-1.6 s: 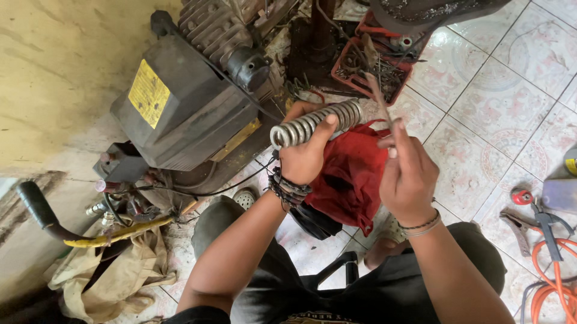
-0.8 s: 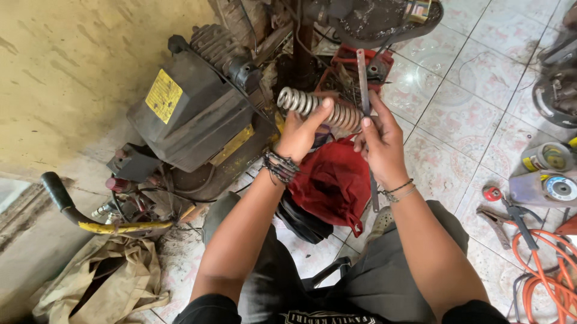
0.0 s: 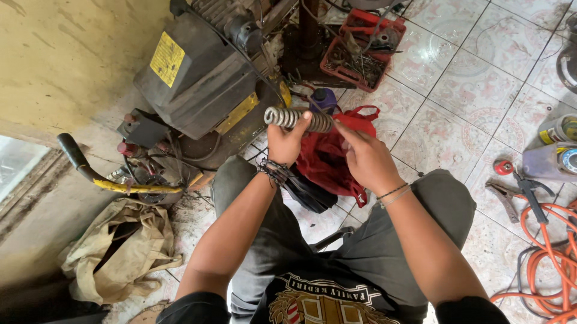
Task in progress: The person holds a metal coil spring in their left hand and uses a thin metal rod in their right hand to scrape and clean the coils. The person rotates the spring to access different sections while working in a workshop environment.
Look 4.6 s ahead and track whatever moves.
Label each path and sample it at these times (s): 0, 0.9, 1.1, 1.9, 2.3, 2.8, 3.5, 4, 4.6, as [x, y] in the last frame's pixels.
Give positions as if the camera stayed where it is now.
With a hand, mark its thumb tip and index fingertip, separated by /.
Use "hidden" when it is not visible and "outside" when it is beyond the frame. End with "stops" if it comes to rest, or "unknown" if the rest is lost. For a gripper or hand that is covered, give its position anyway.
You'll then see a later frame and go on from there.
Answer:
metal coil spring: [298, 119] [289, 115] [295, 116] [297, 117] [293, 115] [287, 115] [290, 115] [287, 113] [284, 116]
thin flat metal rod: [334, 121] [327, 115] [327, 110] [325, 112] [324, 112] [323, 116] [324, 115] [321, 114] [319, 116]
left hand: [308, 113]/[305, 116] [299, 107]/[299, 110] [309, 108]/[306, 111] [314, 112]/[304, 107] [307, 107]/[299, 104] [297, 104]/[292, 111] [301, 104]/[294, 111] [297, 102]/[290, 114] [296, 103]/[290, 122]
right hand: [352, 151]/[334, 125] [345, 147]/[327, 121] [343, 138]/[329, 113] [345, 142]/[327, 114] [343, 145]/[326, 116] [343, 150]/[325, 120] [342, 149]/[325, 120] [340, 147]/[323, 117] [336, 147]/[320, 117]

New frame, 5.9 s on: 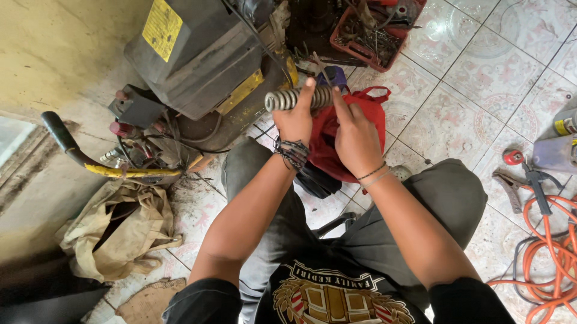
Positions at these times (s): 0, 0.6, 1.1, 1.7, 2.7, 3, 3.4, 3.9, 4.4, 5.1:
metal coil spring: [298, 98] [290, 89] [301, 92] [303, 94] [312, 97] [314, 96] [317, 98] [312, 93] [297, 91] [292, 88]
thin flat metal rod: [332, 87] [330, 101] [336, 92] [342, 90] [352, 91] [350, 96] [345, 90] [345, 92] [342, 96] [339, 94]
left hand: [311, 81]/[302, 115] [294, 71]/[288, 94] [314, 77]/[302, 97] [318, 82]/[309, 97] [334, 96]/[326, 84] [333, 96]/[323, 84] [338, 99]/[325, 84] [331, 91]/[319, 82] [312, 83]/[306, 87] [310, 85]/[304, 97]
right hand: [346, 124]/[334, 88] [345, 137]/[332, 105] [354, 122]/[339, 92] [362, 121]/[343, 92] [369, 122]/[354, 96] [371, 131]/[355, 102] [364, 123]/[348, 94] [362, 126]/[346, 95] [362, 131]/[345, 99] [361, 127]/[342, 97]

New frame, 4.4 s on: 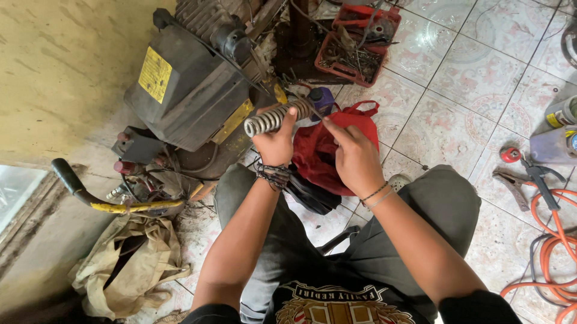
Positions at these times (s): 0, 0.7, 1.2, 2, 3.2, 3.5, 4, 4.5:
thin flat metal rod: [322, 118] [319, 115] [327, 106] [317, 119] [338, 89] [327, 96] [322, 119] [318, 116]
left hand: [293, 109]/[288, 113] [291, 111]/[288, 121] [292, 108]/[289, 119] [285, 106]/[283, 123] [297, 106]/[290, 118] [297, 112]/[292, 127] [298, 109]/[290, 121] [302, 109]/[291, 118]
right hand: [345, 147]/[325, 120] [344, 144]/[322, 118] [347, 136]/[331, 111] [338, 149]/[319, 122] [351, 124]/[342, 97] [345, 130]/[329, 102] [347, 150]/[323, 121] [341, 144]/[320, 118]

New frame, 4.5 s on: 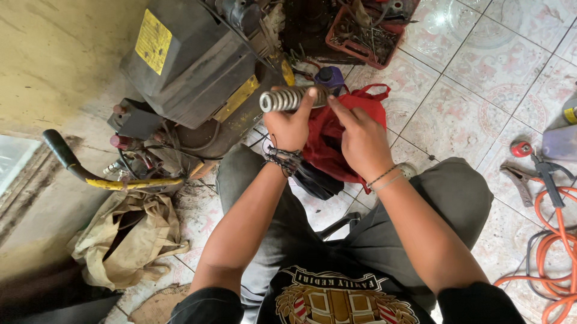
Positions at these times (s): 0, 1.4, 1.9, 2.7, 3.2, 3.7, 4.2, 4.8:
metal coil spring: [294, 99] [294, 99] [294, 98] [289, 97] [267, 92] [293, 96] stops
thin flat metal rod: [329, 97] [330, 98] [326, 92] [324, 92] [370, 78] [352, 74] [337, 85] [334, 95]
left hand: [313, 89]/[300, 98] [309, 92]/[302, 99] [311, 87]/[303, 100] [305, 90]/[300, 100] [276, 77]/[276, 102] [308, 90]/[299, 96] [309, 87]/[305, 99] [307, 86]/[304, 94]
right hand: [351, 129]/[331, 99] [349, 134]/[330, 103] [344, 126]/[327, 95] [341, 128]/[326, 97] [378, 120]/[376, 82] [366, 117]/[356, 84] [359, 125]/[343, 92] [352, 132]/[337, 101]

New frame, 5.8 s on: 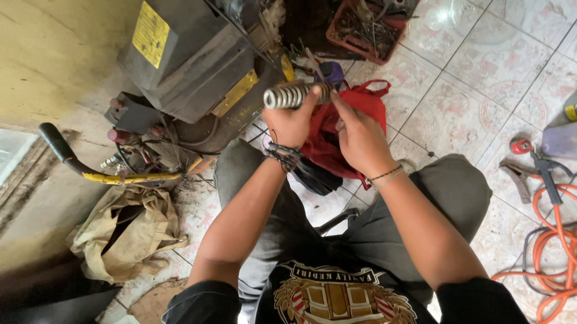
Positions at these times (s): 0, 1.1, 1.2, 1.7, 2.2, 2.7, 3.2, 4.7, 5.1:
metal coil spring: [297, 95] [295, 99] [291, 96] [287, 98] [283, 94] [283, 98] [288, 96] [285, 96] [287, 91]
thin flat metal rod: [328, 88] [329, 92] [329, 99] [323, 96] [324, 97] [322, 100] [326, 106] [327, 102] [331, 99]
left hand: [315, 87]/[309, 95] [315, 85]/[298, 107] [304, 80]/[291, 103] [302, 80]/[295, 107] [299, 77]/[290, 104] [298, 95]/[293, 111] [304, 79]/[295, 105] [297, 78]/[290, 97] [307, 84]/[298, 81]

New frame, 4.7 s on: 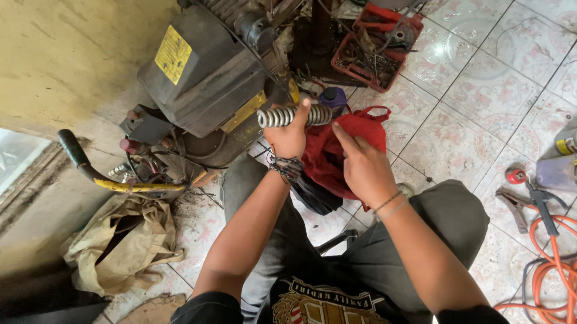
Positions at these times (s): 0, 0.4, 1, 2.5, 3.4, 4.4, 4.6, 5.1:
metal coil spring: [294, 116] [296, 111] [305, 114] [298, 117] [293, 111] [302, 110] [304, 111] [308, 111]
thin flat metal rod: [333, 123] [337, 120] [337, 112] [330, 115] [325, 111] [333, 112] [335, 100] [342, 104]
left hand: [306, 100]/[298, 117] [315, 106]/[306, 103] [323, 109]/[312, 105] [309, 101]/[307, 124] [304, 96]/[306, 107] [315, 103]/[301, 105] [319, 105]/[305, 102] [325, 108]/[310, 103]
right hand: [351, 156]/[333, 123] [352, 154]/[336, 121] [352, 148]/[338, 114] [342, 150]/[330, 117] [336, 147]/[326, 114] [343, 148]/[335, 116] [345, 141]/[338, 108] [356, 144]/[346, 112]

